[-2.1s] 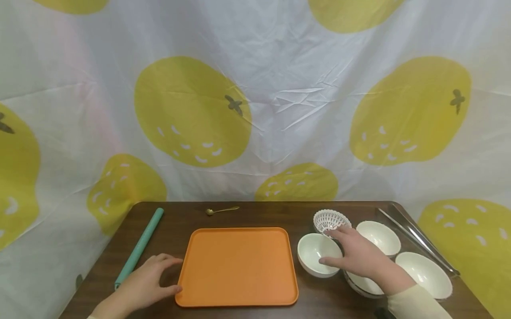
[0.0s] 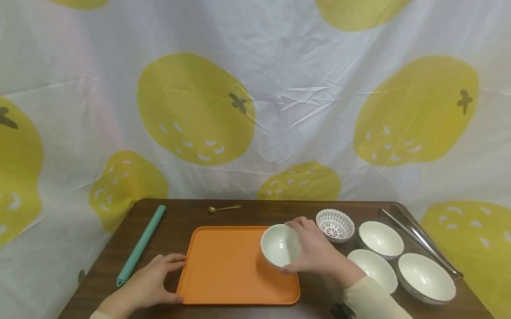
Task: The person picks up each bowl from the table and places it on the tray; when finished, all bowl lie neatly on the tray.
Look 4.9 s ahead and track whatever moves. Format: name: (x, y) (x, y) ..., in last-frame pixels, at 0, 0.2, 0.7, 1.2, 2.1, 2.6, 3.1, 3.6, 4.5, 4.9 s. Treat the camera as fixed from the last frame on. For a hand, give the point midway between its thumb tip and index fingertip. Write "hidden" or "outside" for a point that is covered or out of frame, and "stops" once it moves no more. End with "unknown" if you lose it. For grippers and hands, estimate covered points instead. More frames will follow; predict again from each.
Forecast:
small white ceramic bowl: (282, 246) (263, 246) (227, 238) (206, 233) stops
right hand: (284, 241) (268, 240) (233, 233) (214, 228) (243, 229) (287, 237) (326, 245) (352, 255) (364, 268) (361, 269)

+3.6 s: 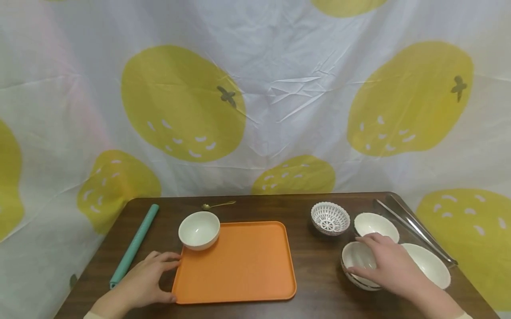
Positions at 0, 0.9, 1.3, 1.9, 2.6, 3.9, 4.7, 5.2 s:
white bowl with dark rim: (366, 267) (365, 266) (363, 267) (347, 268) (271, 272) (196, 276) stops
right hand: (348, 248) (360, 261) (356, 262) (342, 262) (274, 266) (199, 268) (246, 256) (296, 252)

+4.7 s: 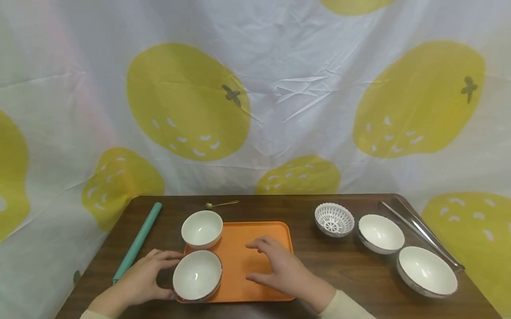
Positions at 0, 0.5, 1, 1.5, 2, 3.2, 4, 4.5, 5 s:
white bowl with dark rim: (427, 272) (427, 272) (427, 272) (427, 272) (423, 271) (357, 271) (257, 253) (240, 248) (237, 247)
right hand: (249, 256) (299, 253) (354, 241) (392, 245) (410, 259) (350, 264) (258, 246) (242, 242) (240, 240)

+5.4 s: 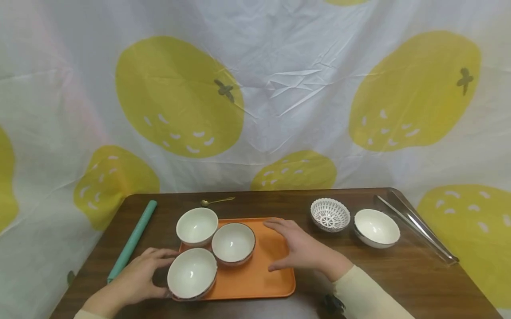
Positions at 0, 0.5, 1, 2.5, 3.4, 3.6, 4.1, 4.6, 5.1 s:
white bowl with dark rim: (376, 229) (376, 229) (376, 229) (372, 236) (301, 231) (286, 225) (275, 225) stops
right hand: (268, 239) (329, 225) (356, 220) (368, 233) (301, 228) (288, 223) (279, 220) (277, 221) (294, 215)

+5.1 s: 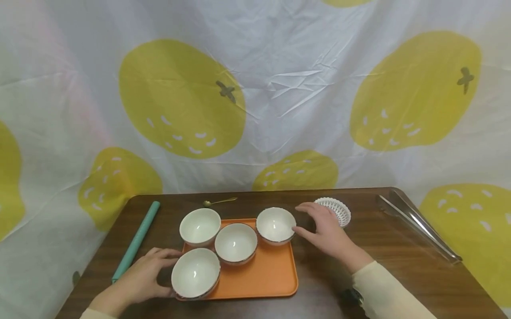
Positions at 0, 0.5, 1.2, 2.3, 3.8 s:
black-and-white patterned bowl: (331, 214) (331, 214) (331, 214) (332, 222) (276, 269)
right hand: (296, 215) (327, 209) (334, 210) (331, 217) (277, 264)

